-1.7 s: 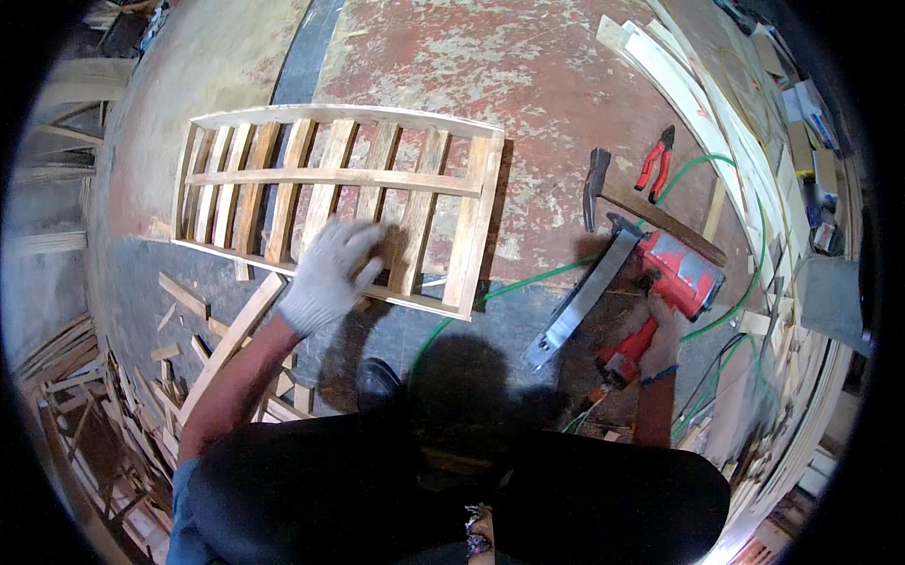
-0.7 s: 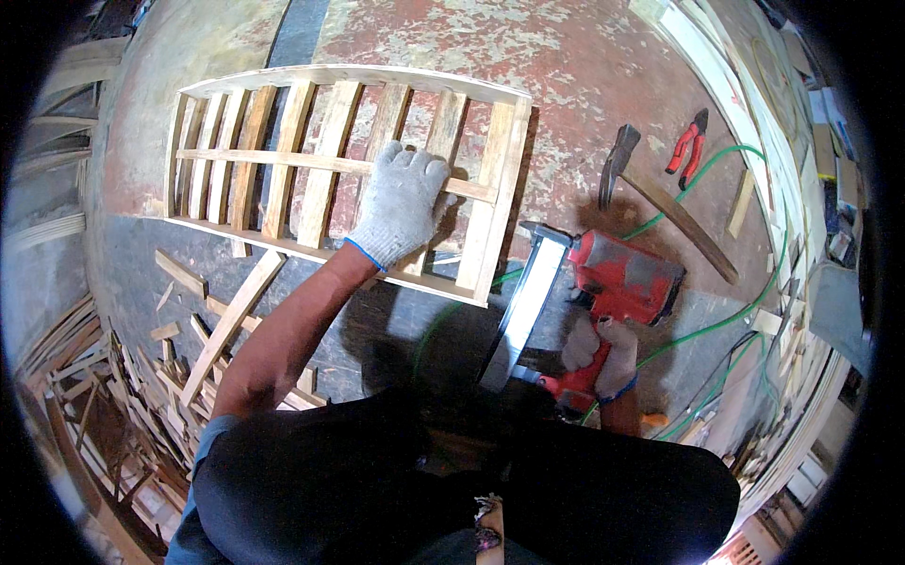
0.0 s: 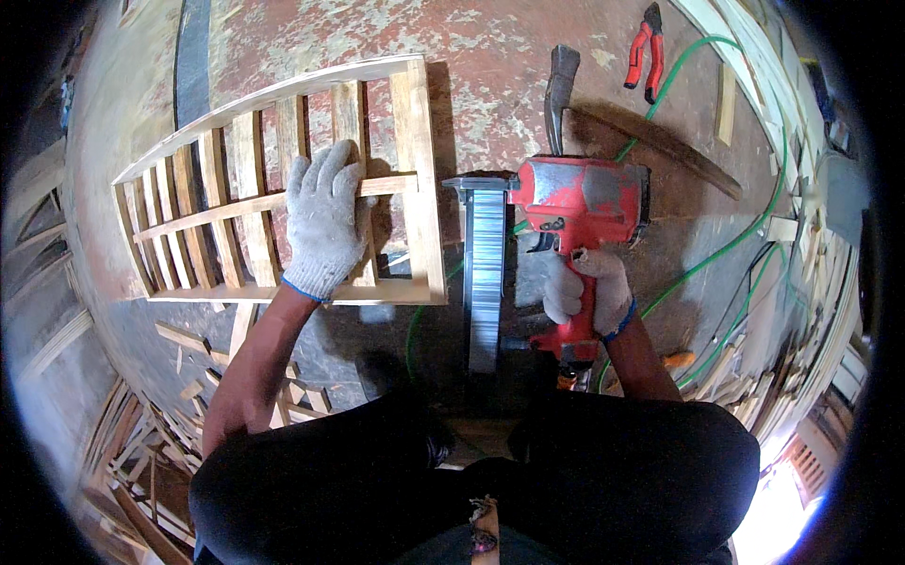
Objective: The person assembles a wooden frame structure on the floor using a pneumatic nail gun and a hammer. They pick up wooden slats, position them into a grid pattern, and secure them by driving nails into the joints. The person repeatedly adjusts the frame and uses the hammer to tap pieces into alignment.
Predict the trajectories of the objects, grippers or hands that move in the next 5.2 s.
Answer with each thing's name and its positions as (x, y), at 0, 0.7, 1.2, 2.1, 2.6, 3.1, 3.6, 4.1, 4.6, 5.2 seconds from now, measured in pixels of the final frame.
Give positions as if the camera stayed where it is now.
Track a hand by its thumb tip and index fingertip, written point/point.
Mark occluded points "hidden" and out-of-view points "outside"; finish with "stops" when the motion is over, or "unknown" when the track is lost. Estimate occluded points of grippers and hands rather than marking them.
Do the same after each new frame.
slatted wooden frame: (276, 198) (278, 196) (279, 196) (279, 197) (280, 197) (278, 198) (278, 199) (270, 211) (239, 214) (244, 156)
left hand: (358, 202)/(357, 164) (356, 201)/(356, 171) (355, 205)/(358, 172) (362, 198)/(357, 166) (359, 203)/(359, 167) (361, 207)/(360, 168) (369, 208)/(361, 166) (354, 269)/(339, 219) (275, 306)/(275, 293) (105, 35)/(115, 45)
right hand: (584, 255)/(569, 272) (583, 250)/(581, 279) (582, 248)/(579, 277) (588, 251)/(577, 275) (588, 251)/(578, 276) (590, 247)/(572, 264) (583, 251)/(587, 281) (585, 234)/(568, 237) (583, 238)/(570, 233) (573, 251)/(565, 245)

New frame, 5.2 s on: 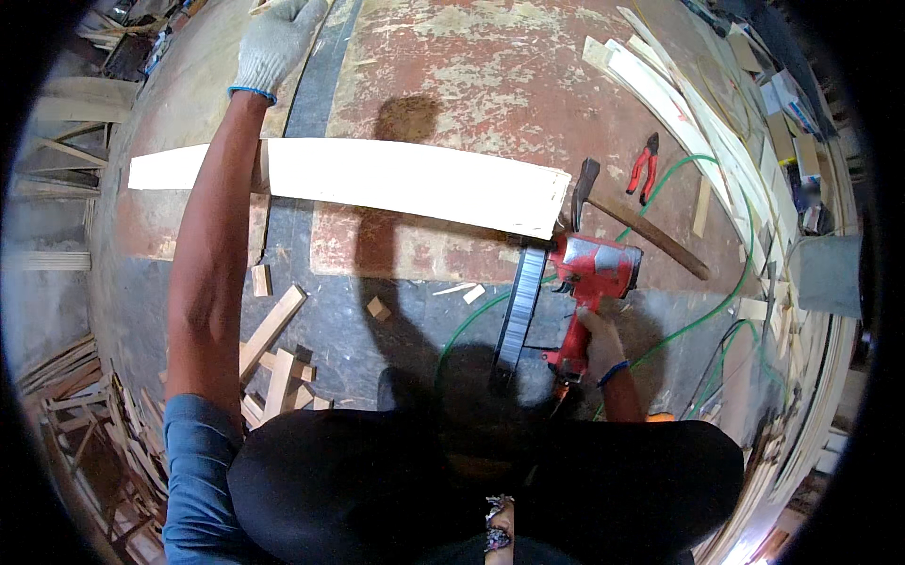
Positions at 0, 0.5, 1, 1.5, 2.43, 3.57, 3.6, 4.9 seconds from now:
slatted wooden frame: (353, 172) (392, 129) (392, 100) (391, 85) (419, 182) (409, 188) (409, 188) (387, 198)
red pneumatic nail gun: (573, 290) (579, 305) (579, 310) (577, 295) (674, 181) (636, 150) (635, 150) (564, 142)
left hand: (322, 12)/(310, 26) outside outside (383, 126)/(372, 97) (432, 164)/(423, 131) (431, 161)/(415, 135) stops
right hand: (579, 313)/(573, 310) (576, 324)/(574, 314) (576, 329)/(576, 326) (577, 319)/(570, 333) (677, 207)/(675, 210) (639, 157)/(646, 175) (638, 157)/(646, 175) (564, 160)/(578, 175)

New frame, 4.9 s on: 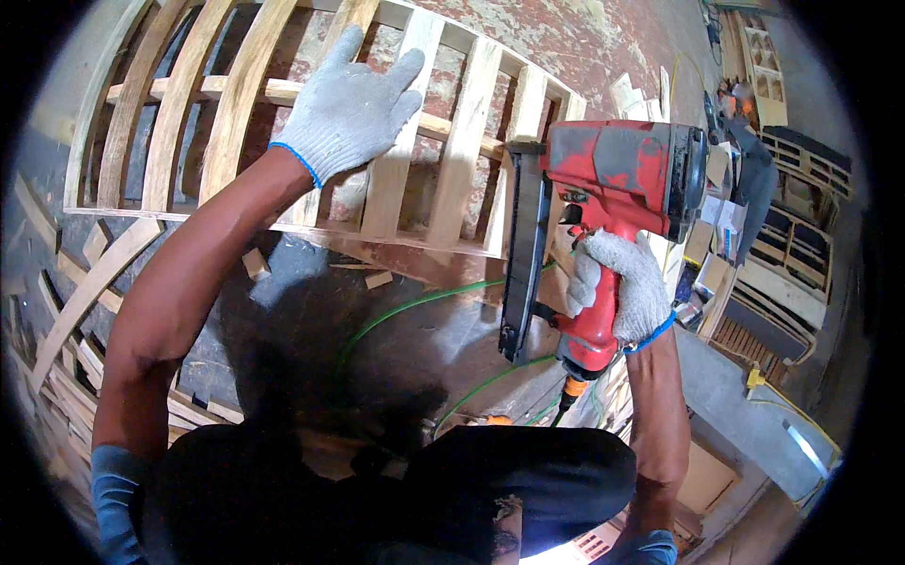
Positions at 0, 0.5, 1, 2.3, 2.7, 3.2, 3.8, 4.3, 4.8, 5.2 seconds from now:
slatted wooden frame: (318, 120) (312, 115) (311, 103) (366, 127) (376, 141) (370, 141) (361, 140) (348, 127) (330, 133) (327, 126)
red pneumatic nail gun: (601, 215) (572, 197) (565, 192) (598, 218) (578, 219) (563, 221) (506, 195) (468, 184) (418, 151) (362, 126)
left hand: (413, 95)/(411, 56) (406, 99)/(412, 64) (381, 86)/(390, 52) (154, 80)/(149, 74) (174, 102)/(178, 106) (179, 100)/(178, 129) (185, 99)/(192, 118) (188, 96)/(189, 108) (186, 97)/(193, 90) (191, 93)/(200, 93)
right hand: (590, 234)/(591, 256) (560, 220)/(564, 254) (541, 218)/(546, 245) (581, 242)/(586, 263) (564, 252)/(563, 266) (527, 249)/(529, 273) (476, 235)/(482, 266) (443, 232)/(458, 285) (398, 210)/(426, 259) (340, 184)/(382, 264)

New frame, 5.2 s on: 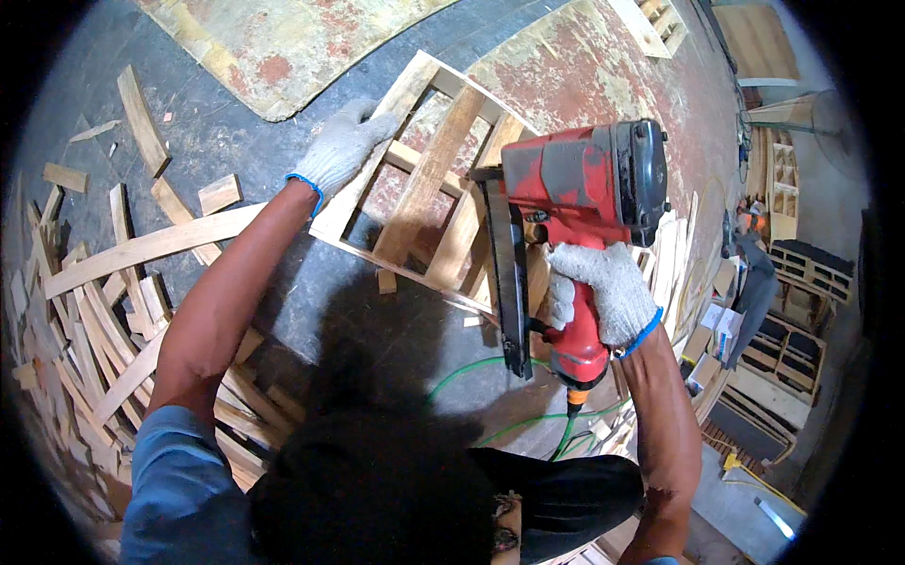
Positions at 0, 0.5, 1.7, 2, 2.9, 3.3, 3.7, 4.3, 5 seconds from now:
slatted wooden frame: (450, 186) (434, 191) (419, 212) (420, 211) (512, 216) (525, 234) (532, 240) stops
red pneumatic nail gun: (571, 223) (532, 206) (452, 132) (448, 125) (560, 401) (524, 415) (518, 415) (519, 417) (514, 409)
left hand: (395, 120)/(383, 119) (393, 122)/(369, 131) (360, 124)/(359, 120) (349, 121)/(348, 119) (372, 107)/(380, 119) (350, 99)/(346, 119) (328, 113)/(337, 125) (446, 259)/(455, 233) (484, 312)/(473, 300)
right hand: (550, 248)/(558, 295) (512, 236)/(521, 261) (463, 174)/(480, 208) (446, 172)/(464, 199) (552, 420)/(565, 405) (497, 429)/(533, 412) (494, 434)/(529, 418) (496, 431)/(528, 420) (489, 422)/(520, 417)

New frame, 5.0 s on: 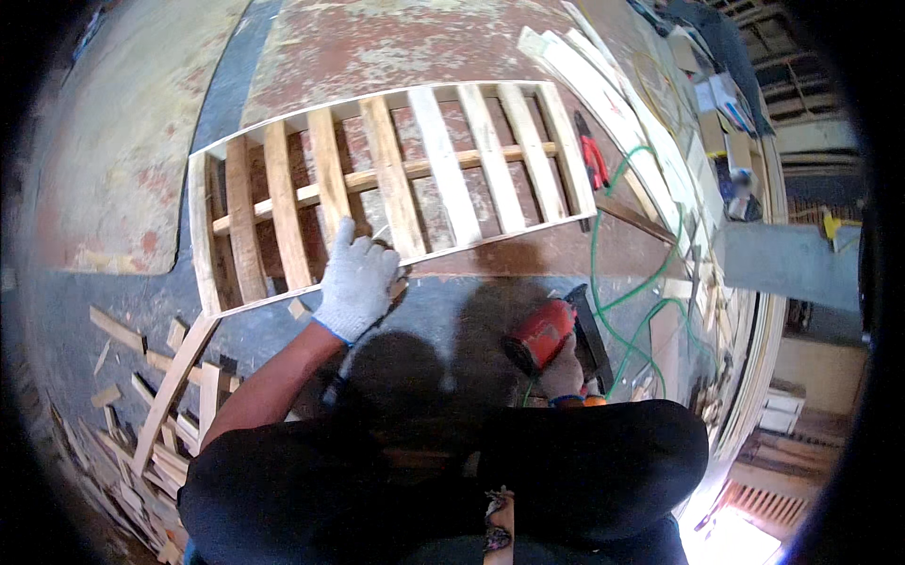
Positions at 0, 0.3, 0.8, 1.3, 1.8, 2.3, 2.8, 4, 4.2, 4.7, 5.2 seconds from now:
slatted wooden frame: (389, 181) (404, 178) (421, 189) (374, 100) (340, 160) (342, 168) (339, 187) (328, 181) (328, 181) (371, 183) (388, 182)
long wooden slat: (167, 388) (167, 388) (167, 388) (167, 388) (167, 388) (170, 386) (168, 373) (324, 255) (321, 255) (375, 254) (408, 251)
left hand: (401, 275)/(384, 272) (374, 271)/(364, 271) (253, 159)/(227, 160) (336, 167)/(332, 135) (335, 245)/(323, 244) (196, 373)/(175, 355) (187, 379)/(168, 355) (455, 265)/(441, 245) (448, 258)/(433, 237) (436, 264)/(429, 224) (424, 268)/(420, 223)
right hand: (545, 363)/(578, 339) (546, 365)/(575, 339) (586, 268)/(579, 261) (513, 192)/(525, 167) (511, 228)/(515, 207) (516, 232)/(519, 215) (502, 263)/(509, 245) (496, 226)/(502, 231) (490, 222)/(495, 226) (462, 240)/(467, 238) (439, 237)/(451, 243)

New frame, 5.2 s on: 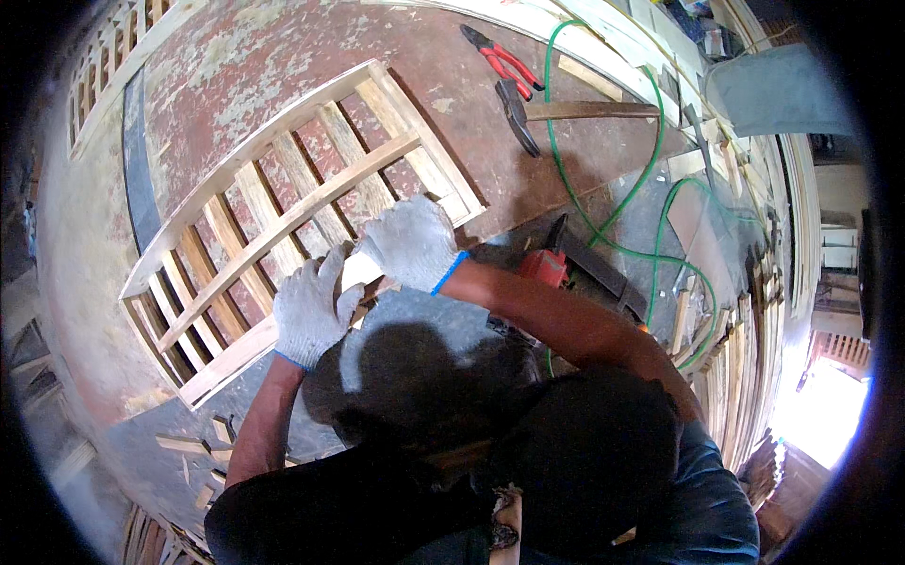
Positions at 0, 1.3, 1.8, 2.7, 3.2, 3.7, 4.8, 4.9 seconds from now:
slatted wooden frame: (290, 223) (290, 223) (303, 250) (309, 248) (304, 250) (300, 249) (283, 253) (283, 253)
red pneumatic nail gun: (566, 275) (557, 291) (601, 266) (575, 267) (576, 264) (576, 266) (562, 284) (562, 284)
long wooden slat: (325, 290) (328, 297) (331, 327) (325, 332) (324, 334) (323, 332) (317, 306) (317, 306)
left hand: (362, 288)/(340, 245) (394, 279)/(358, 242) (385, 329)/(361, 289) (384, 328)/(360, 289) (382, 328)/(361, 289) (381, 328)/(361, 288) (283, 432)/(256, 420) (277, 482)/(255, 473)
right hand: (365, 247)/(385, 243) (552, 328)/(569, 299) (619, 289)/(607, 293) (603, 279)/(587, 296) (605, 273)/(570, 283) (605, 272)/(584, 280) (582, 241)/(575, 251) (576, 230)/(571, 237)

